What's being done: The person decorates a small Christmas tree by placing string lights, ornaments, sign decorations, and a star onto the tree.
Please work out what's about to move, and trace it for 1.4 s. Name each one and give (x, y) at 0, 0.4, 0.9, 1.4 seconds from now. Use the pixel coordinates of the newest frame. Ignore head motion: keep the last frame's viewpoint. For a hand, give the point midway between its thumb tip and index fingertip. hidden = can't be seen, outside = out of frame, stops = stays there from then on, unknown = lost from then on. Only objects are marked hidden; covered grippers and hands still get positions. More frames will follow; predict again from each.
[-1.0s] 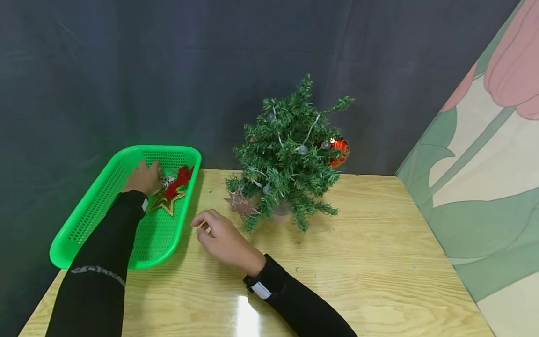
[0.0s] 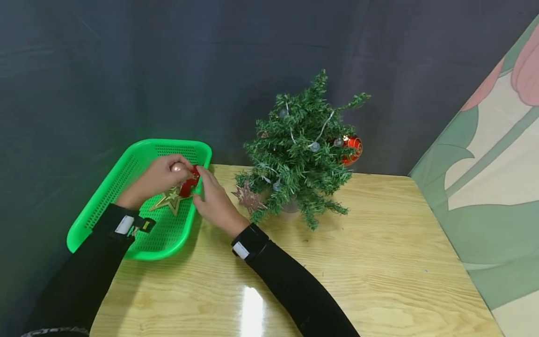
rose-gold teardrop ornament: (179, 169) (184, 182) (209, 214) (267, 247)
left hand: (197, 171) (206, 185) (235, 213) (266, 219)
right hand: (201, 179) (211, 192) (239, 206) (260, 207)

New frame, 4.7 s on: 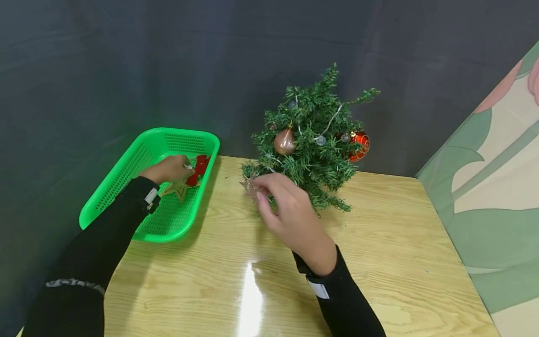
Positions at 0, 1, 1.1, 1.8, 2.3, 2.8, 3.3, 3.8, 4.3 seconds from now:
red velvet bow: (199, 169) (205, 160) (204, 162) (241, 178) (290, 199) (311, 200) (304, 209) (304, 193) (314, 180)
left hand: (199, 168) (206, 173) (203, 170) (228, 170) (280, 196) (306, 195) (308, 199) (299, 203) (303, 185)
right hand: (260, 190) (230, 205) (231, 204) (256, 181) (300, 194) (329, 193) (313, 195) (317, 200) (339, 173)

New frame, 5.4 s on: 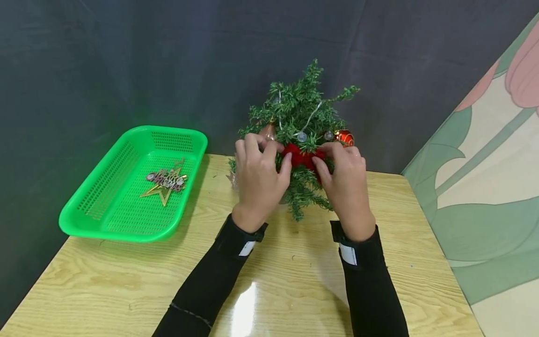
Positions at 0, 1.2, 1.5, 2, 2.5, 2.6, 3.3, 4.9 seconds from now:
red velvet bow: (302, 157) (289, 155) stops
Merry Christmas sign ornament: (167, 179) (167, 179) (167, 179) (167, 179) (167, 179) (167, 179) (167, 179) (158, 192)
left hand: (293, 152) (285, 146) (283, 147) (281, 146) (275, 183) (284, 199) (196, 206) (174, 187)
right hand: (323, 154) (309, 150) (309, 149) (317, 159) (293, 226) (283, 235) (215, 217) (185, 198)

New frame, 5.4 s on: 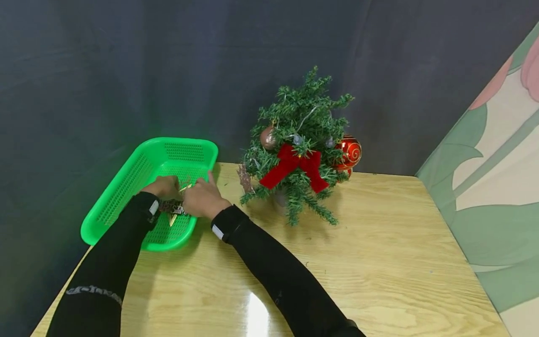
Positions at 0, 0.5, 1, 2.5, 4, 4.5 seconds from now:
Merry Christmas sign ornament: (173, 208) (172, 210) (166, 196) (279, 235) (335, 164) hidden
left hand: (187, 197) (187, 197) (183, 182) (289, 219) (336, 114) unknown
right hand: (197, 206) (192, 206) (188, 189) (285, 205) (357, 110) unknown

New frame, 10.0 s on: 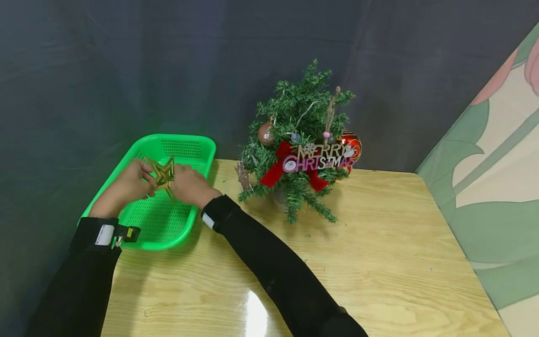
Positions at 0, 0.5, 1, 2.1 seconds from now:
gold star tree topper: (163, 176) (179, 167) (203, 170) (198, 118)
left hand: (161, 179) (174, 171) (209, 177) (219, 134)
right hand: (178, 175) (195, 169) (231, 176) (350, 210)

